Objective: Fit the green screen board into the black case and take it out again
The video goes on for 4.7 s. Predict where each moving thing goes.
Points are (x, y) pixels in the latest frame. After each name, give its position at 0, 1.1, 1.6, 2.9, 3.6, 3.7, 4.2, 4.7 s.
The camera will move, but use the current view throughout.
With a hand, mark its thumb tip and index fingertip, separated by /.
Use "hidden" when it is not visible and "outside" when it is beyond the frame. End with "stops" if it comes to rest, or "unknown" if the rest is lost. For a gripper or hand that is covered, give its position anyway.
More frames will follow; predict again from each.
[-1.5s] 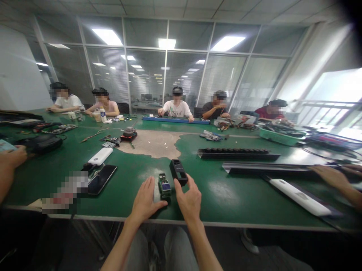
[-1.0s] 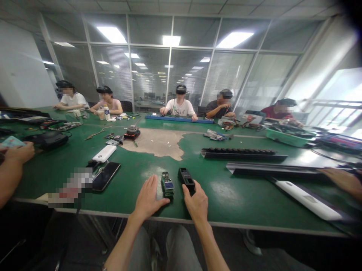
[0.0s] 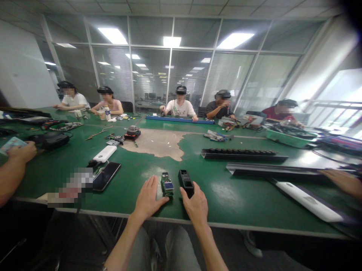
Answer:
black plastic case: (186, 182) (169, 179) (171, 176) (167, 181) (167, 183) (167, 183) (170, 174) (184, 179)
left hand: (168, 198)/(158, 177) (164, 197)/(159, 177) (167, 198)/(158, 177) (163, 196)/(158, 177) (161, 194)/(158, 178) (162, 194)/(158, 178) (165, 197)/(158, 178) (167, 197)/(158, 178)
right hand: (183, 188)/(193, 182) (168, 186)/(173, 179) (171, 181)/(175, 177) (167, 188)/(172, 183) (166, 191)/(170, 183) (166, 191)/(170, 183) (170, 183)/(175, 174) (183, 184)/(188, 178)

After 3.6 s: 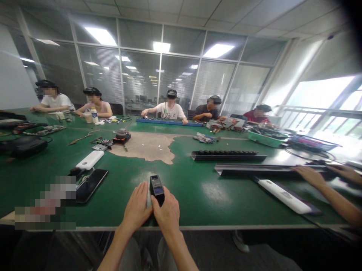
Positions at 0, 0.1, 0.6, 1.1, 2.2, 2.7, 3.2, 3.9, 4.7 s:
black plastic case: (157, 188) (157, 188) (160, 179) (174, 183) (172, 184) (163, 179) (156, 180) (156, 186) (155, 186)
left hand: (152, 200)/(148, 183) (152, 200)/(148, 184) (156, 204)/(148, 183) (157, 204)/(148, 183) (156, 200)/(151, 187) (155, 201)/(152, 187) (151, 200)/(152, 186) (149, 199)/(144, 180) (150, 199)/(141, 177)
right hand: (156, 197)/(160, 188) (156, 197)/(161, 188) (160, 188)/(165, 179) (174, 188)/(178, 182) (170, 191)/(179, 182) (162, 186)/(168, 180) (154, 185)/(160, 182) (151, 193)/(163, 182) (152, 192)/(158, 186)

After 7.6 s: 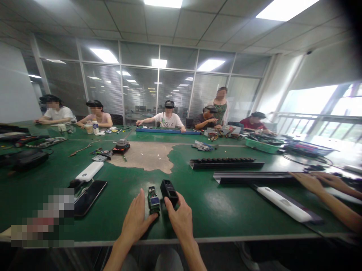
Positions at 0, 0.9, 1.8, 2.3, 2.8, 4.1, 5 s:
black plastic case: (169, 193) (154, 192) (152, 198) (152, 197) (151, 198) (164, 188) (170, 196)
left hand: (153, 212)/(143, 190) (149, 211)/(143, 189) (147, 211)/(143, 189) (145, 212)/(147, 190) (146, 212)/(145, 190) (151, 211)/(141, 189) (152, 212)/(143, 188)
right hand: (169, 198)/(173, 191) (152, 199)/(158, 189) (151, 208)/(155, 196) (151, 210)/(155, 196) (148, 209)/(156, 197) (163, 198)/(169, 188) (168, 204)/(175, 195)

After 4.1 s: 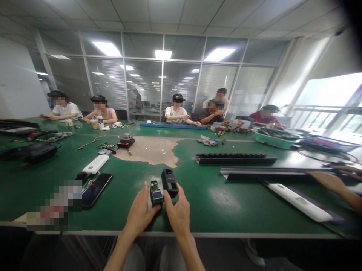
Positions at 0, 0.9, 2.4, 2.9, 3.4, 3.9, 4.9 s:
black plastic case: (170, 182) (176, 190) (158, 186) (156, 191) (157, 192) (156, 192) (174, 189)
left hand: (156, 205)/(146, 182) (157, 205)/(147, 182) (146, 204)/(142, 181) (147, 203)/(142, 182) (148, 203)/(143, 182) (148, 202)/(143, 182) (158, 204)/(144, 182)
right hand: (168, 191)/(174, 182) (174, 198)/(181, 190) (155, 191)/(162, 185) (153, 198)/(162, 189) (153, 200)/(163, 188) (154, 199)/(161, 189) (173, 195)/(178, 187)

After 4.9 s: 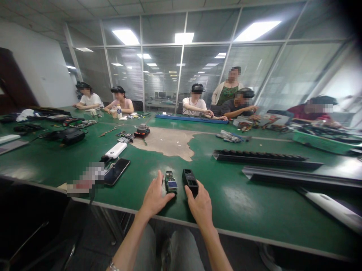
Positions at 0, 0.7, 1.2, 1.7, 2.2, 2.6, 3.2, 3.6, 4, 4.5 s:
black plastic case: (190, 181) (191, 182) (190, 181) (175, 175) (171, 177) (171, 181) (171, 182) (170, 180) (186, 175) (187, 182)
left hand: (173, 194)/(160, 171) (172, 195)/(161, 170) (170, 194)/(162, 170) (162, 191)/(156, 170) (163, 191)/(157, 170) (163, 191)/(157, 170) (159, 190)/(156, 170) (163, 189)/(160, 171) (166, 194)/(162, 173) (173, 197)/(163, 174)
right hand: (189, 187)/(194, 180) (188, 189)/(198, 181) (188, 188)/(194, 181) (173, 180)/(178, 175) (169, 182)/(174, 178) (168, 187)/(177, 178) (167, 190)/(180, 179) (168, 184)/(174, 180) (182, 180)/(191, 174) (185, 186)/(193, 181)

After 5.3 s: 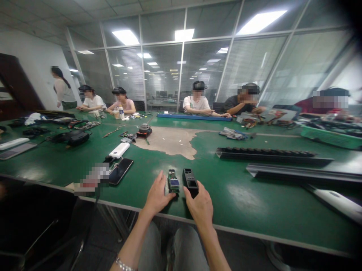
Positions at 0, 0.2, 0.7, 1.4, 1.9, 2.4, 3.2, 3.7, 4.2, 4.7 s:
black plastic case: (190, 181) (190, 181) (177, 174) (173, 177) (173, 180) (173, 179) (194, 181) (194, 182) (193, 182) (179, 174)
left hand: (175, 194)/(167, 174) (174, 194)/(167, 174) (164, 187)/(159, 169) (164, 188)/(157, 169) (163, 186)/(159, 170) (163, 188)/(160, 170) (173, 195)/(164, 170) (173, 195)/(165, 170) (173, 195)/(164, 170) (167, 192)/(160, 170)
right hand: (187, 188)/(197, 181) (188, 187)/(195, 182) (175, 179)/(181, 175) (171, 182)/(178, 179) (170, 186)/(182, 176) (171, 185)/(176, 180) (192, 186)/(199, 180) (190, 188)/(205, 180) (192, 189)/(199, 182) (178, 180)/(184, 175)

